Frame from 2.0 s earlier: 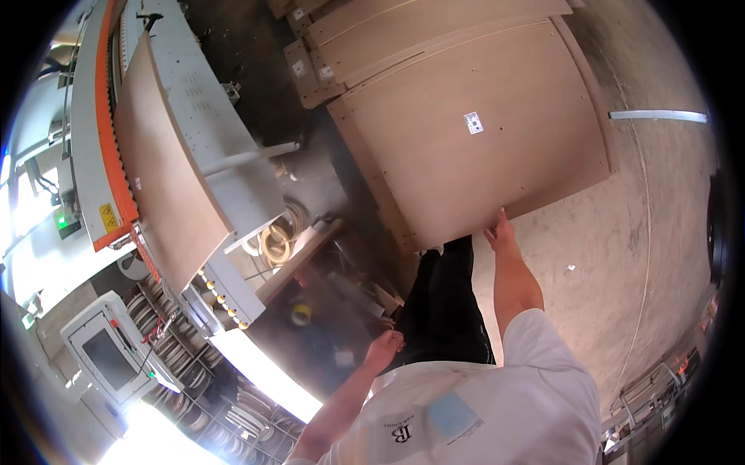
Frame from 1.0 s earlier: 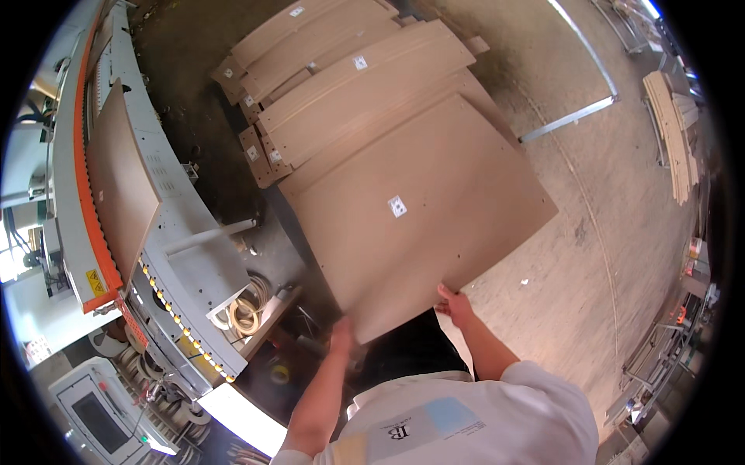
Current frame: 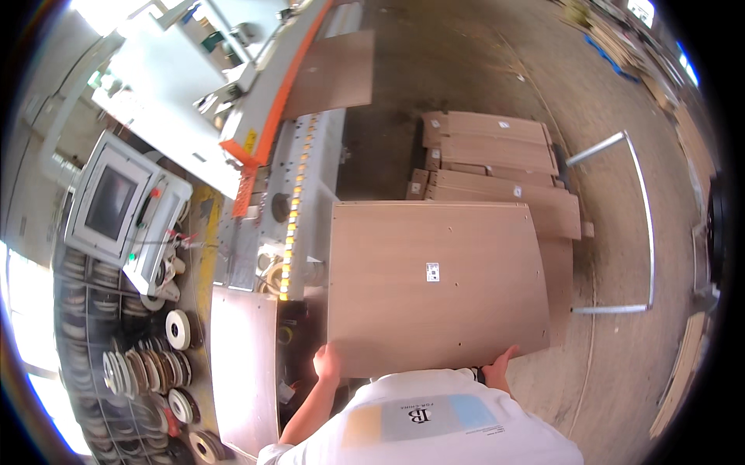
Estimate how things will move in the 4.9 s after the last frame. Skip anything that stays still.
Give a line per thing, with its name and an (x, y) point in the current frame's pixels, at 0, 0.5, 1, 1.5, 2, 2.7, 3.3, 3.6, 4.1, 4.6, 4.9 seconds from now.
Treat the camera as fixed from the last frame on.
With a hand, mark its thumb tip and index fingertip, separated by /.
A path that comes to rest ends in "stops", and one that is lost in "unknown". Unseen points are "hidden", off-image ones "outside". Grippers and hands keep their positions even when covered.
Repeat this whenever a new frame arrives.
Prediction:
large brown panel with label: (433, 285) (355, 285) (297, 305) (289, 297) (292, 285) (296, 236) (336, 188) stops
large brown panel with label: (556, 291) (556, 291) (556, 291) (556, 291) (556, 291) (556, 291) (556, 291) (491, 277) (502, 274) (521, 256) (525, 260)
left hand: (329, 343)/(337, 349) (322, 395)/(332, 392) (328, 407)/(339, 399) (337, 395)/(352, 391) (342, 382)/(358, 382) (349, 332)/(359, 333) (353, 386)/(352, 387) (370, 375)/(371, 377) (377, 345)/(377, 341) (388, 308)/(391, 320) (386, 307)/(385, 320)
right hand: (518, 345)/(498, 336) (475, 277)/(457, 280) (374, 284)/(380, 274) (369, 332)/(381, 298) (370, 309)/(379, 280) (398, 296)/(400, 293) (466, 358)/(464, 363) (479, 343)/(474, 348) (482, 348)/(473, 352) (528, 344)/(516, 342) unknown

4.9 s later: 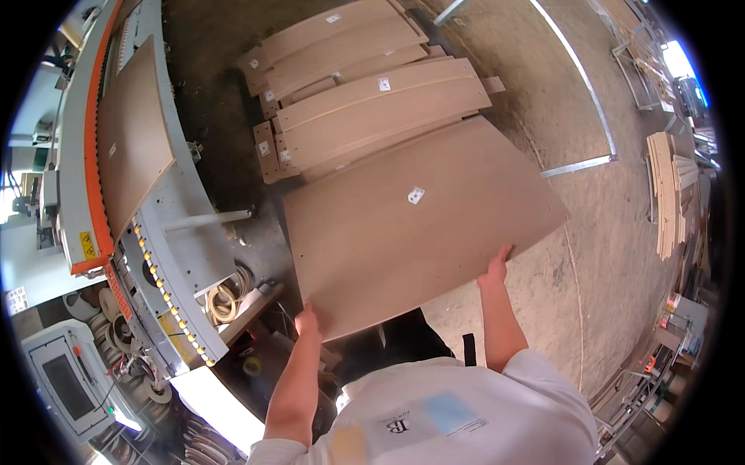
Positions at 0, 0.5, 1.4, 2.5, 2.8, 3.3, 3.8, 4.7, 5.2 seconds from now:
large brown panel with label: (413, 219) (342, 289) (240, 365) (211, 374) (204, 370) (192, 318) (172, 280) (173, 240) (173, 240)
left hand: (307, 299)/(315, 312) (275, 380)/(282, 381) (349, 433)/(352, 426) (348, 426)/(353, 413) (339, 428)/(349, 421) (310, 399)/(322, 394) (292, 365)/(303, 362) (323, 289)/(307, 284) (342, 300)/(333, 290)

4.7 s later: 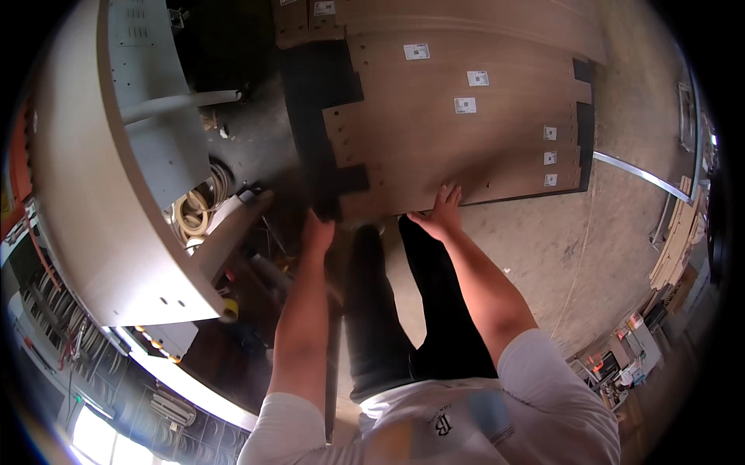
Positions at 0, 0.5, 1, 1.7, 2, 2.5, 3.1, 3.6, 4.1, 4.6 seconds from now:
long narrow grooved brown panel: (477, 12) (477, 12) (477, 12) (477, 12) (477, 12) (477, 12) outside outside (408, 13) (282, 75)
left hand: (331, 219)/(309, 206) (355, 238)/(344, 220) (333, 303)/(331, 291) (302, 261)/(297, 255) (301, 255)/(294, 246) (288, 236)/(286, 235) (293, 239)/(287, 240) (357, 125)/(360, 113) (382, 53)/(382, 46) (300, 169)/(277, 155)
right hand: (412, 215)/(447, 185) (440, 205)/(469, 180) (369, 167)/(390, 121) (398, 158)/(407, 125) (420, 80)/(427, 64) (430, 72)/(434, 63) (495, 7)/(485, 26) (492, 23)/(481, 25) (497, 41)/(478, 46) (514, 1)/outside

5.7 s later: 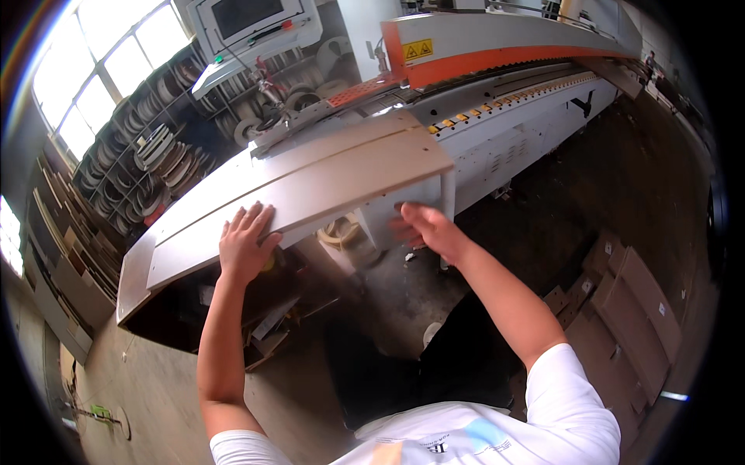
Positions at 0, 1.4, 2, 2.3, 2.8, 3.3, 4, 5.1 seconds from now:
long narrow grooved brown panel: (291, 186) (308, 155) (417, 128) (447, 127) (561, 100) stops
long plain brown panel: (600, 372) (600, 372) (600, 372) (598, 393) (598, 394) (596, 395) (600, 383) (505, 302)
left hand: (279, 235)/(269, 207) (342, 161)/(333, 146) (352, 145)/(350, 133) (364, 159)/(370, 146) (467, 365)/(478, 356) (464, 378)/(474, 371) (524, 390)/(526, 388) (359, 323)/(362, 297)
right hand: (405, 206)/(395, 211) (446, 319)/(448, 309) (517, 373)/(510, 373) (555, 405)/(540, 405) (550, 409)/(541, 406) (550, 398)/(539, 396) (540, 397)/(530, 389) (586, 388)/(580, 372)

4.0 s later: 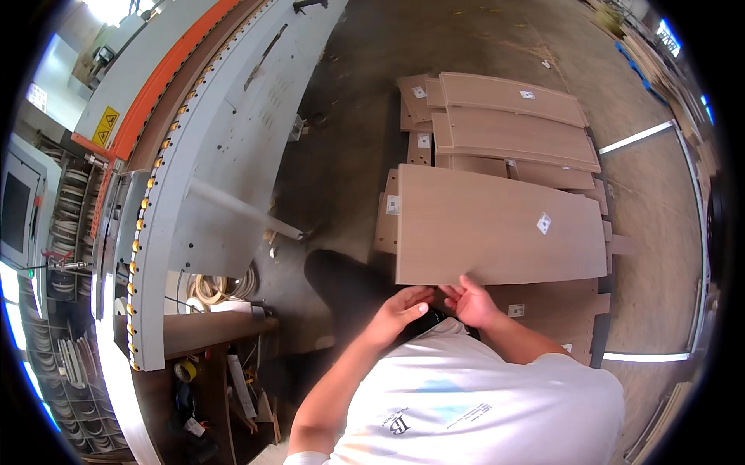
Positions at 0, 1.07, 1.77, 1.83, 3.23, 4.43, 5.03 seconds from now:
long plain brown panel: (506, 227) (278, 288) (91, 393) (89, 394) (92, 280) (141, 175) (141, 175)
small brown panel with four holes: hidden (551, 233) (551, 233) (551, 233) (551, 233) (478, 212) (434, 235)
left hand: (426, 299)/(431, 291) (231, 379)/(219, 356) (162, 400)/(164, 391) (158, 392)/(153, 384) (134, 275)/(120, 271) (327, 333)/(328, 325) (354, 330)/(352, 314)
right hand: (465, 274)/(450, 274) (501, 235)/(481, 226) (201, 242)/(207, 241) (183, 253)/(192, 254) (319, 285)/(311, 261) (488, 253)/(479, 261) (462, 274)/(455, 269)

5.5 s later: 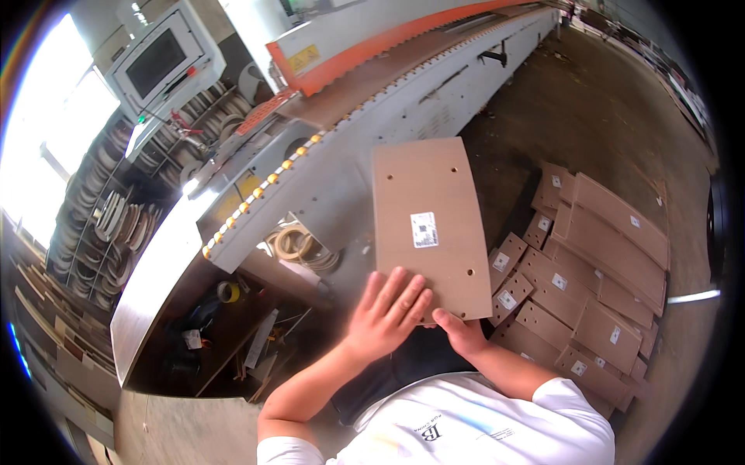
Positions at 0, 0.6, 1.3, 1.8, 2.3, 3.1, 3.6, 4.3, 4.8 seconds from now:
small brown panel with four holes: (428, 227) (253, 192) (271, 150) (309, 123) (328, 131) (333, 119) (350, 99) (392, 64) (392, 64)
small grooved brown panel: (609, 335) (609, 335) (609, 335) (609, 335) (609, 335) (607, 326) (589, 315) (573, 292) (482, 289)
left hand: (417, 312)/(425, 292) (260, 243)/(261, 225) (277, 195)/(277, 170) (304, 166)/(305, 141) (294, 161)/(299, 137) (305, 166)/(303, 142) (340, 143)/(330, 118) (465, 328)/(466, 310) (456, 311)/(458, 307)
right hand: (435, 314)/(434, 288) (390, 322)/(384, 303) (420, 322)/(417, 314) (419, 316)/(417, 310) (499, 308)/(503, 298) (580, 351)/(594, 309) (556, 336)/(570, 294) (553, 326)/(567, 279) (461, 333)/(475, 278)

